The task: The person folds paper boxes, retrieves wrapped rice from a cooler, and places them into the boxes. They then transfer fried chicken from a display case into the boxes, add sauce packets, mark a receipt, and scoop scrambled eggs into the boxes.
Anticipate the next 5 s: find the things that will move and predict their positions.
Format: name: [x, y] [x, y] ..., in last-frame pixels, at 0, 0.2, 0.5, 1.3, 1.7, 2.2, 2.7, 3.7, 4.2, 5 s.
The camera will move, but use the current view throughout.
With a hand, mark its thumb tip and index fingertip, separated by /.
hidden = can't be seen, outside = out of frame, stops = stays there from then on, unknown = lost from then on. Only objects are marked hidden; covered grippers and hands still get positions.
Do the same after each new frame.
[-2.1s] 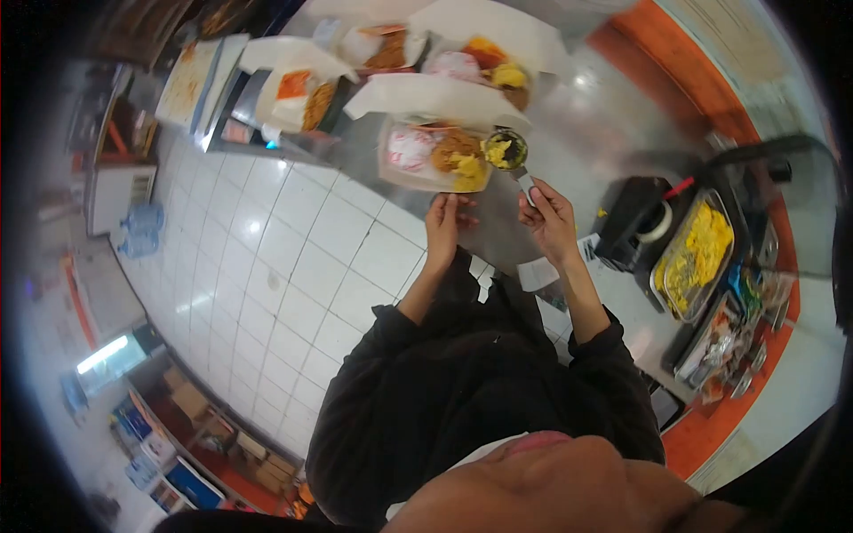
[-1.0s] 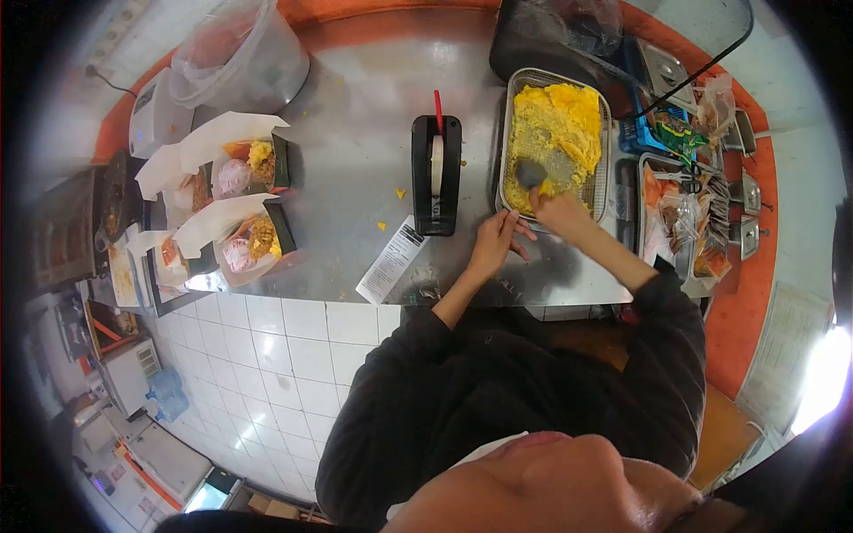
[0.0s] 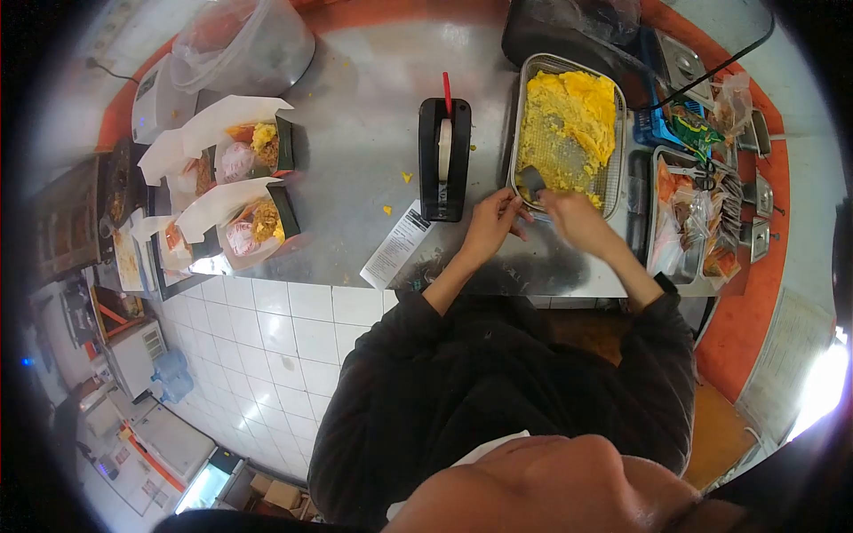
small metal scoop: [532, 180] [534, 177] [576, 145] [191, 162] [183, 164] [173, 144] [573, 99] [540, 111] [556, 128] [163, 231]
left hand: [520, 195]/[523, 204] [519, 196]/[522, 207] [506, 232]/[510, 241] [243, 260]/[215, 244] [239, 261]/[214, 245] [239, 254]/[218, 230] [520, 214]/[529, 227] [522, 194]/[531, 210] [509, 209]/[516, 224] [224, 303]/[241, 298]
right hand: [548, 207]/[539, 194] [572, 178]/[560, 180] [603, 174]/[595, 165] [211, 166]/[197, 160] [207, 171]/[189, 165] [198, 153]/[192, 153] [574, 129]/[577, 117] [553, 139]/[546, 126] [584, 153]/[576, 151] [179, 248]/[167, 232]

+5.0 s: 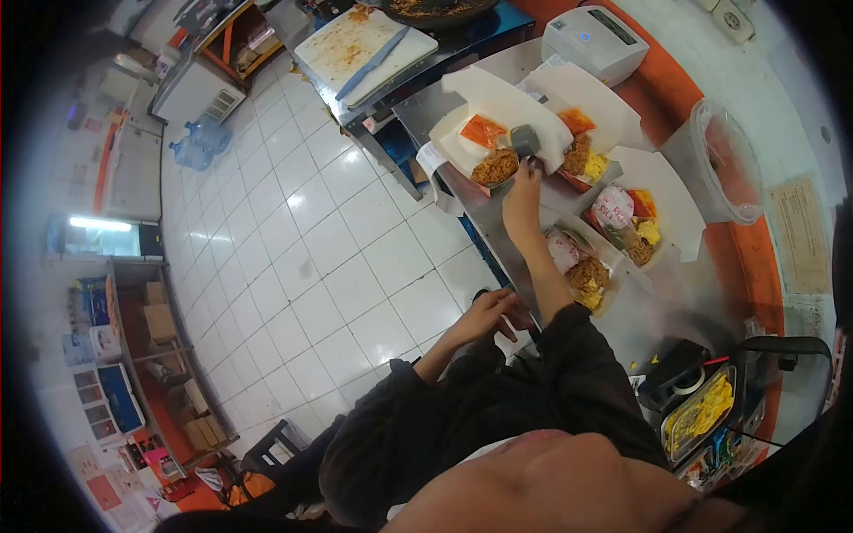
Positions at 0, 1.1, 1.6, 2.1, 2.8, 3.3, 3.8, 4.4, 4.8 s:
small metal scoop: [524, 140] [710, 407] [693, 407] [690, 422] [686, 420] [683, 419] [700, 419] [518, 151] [506, 111]
left hand: [514, 292]/[524, 305] [650, 413]/[640, 419] [675, 423]/[667, 429] [674, 422]/[666, 430] [680, 423]/[674, 426] [678, 421]/[671, 424] [664, 432]/[659, 431] [549, 339]/[552, 341] [520, 299]/[529, 298]
right hand: [512, 173]/[528, 150] [698, 429]/[700, 419] [682, 422]/[685, 417] [684, 435]/[683, 430] [675, 431]/[674, 431] [684, 433]/[681, 430] [688, 441]/[685, 440] [507, 190]/[503, 174] [503, 159]/[516, 125]

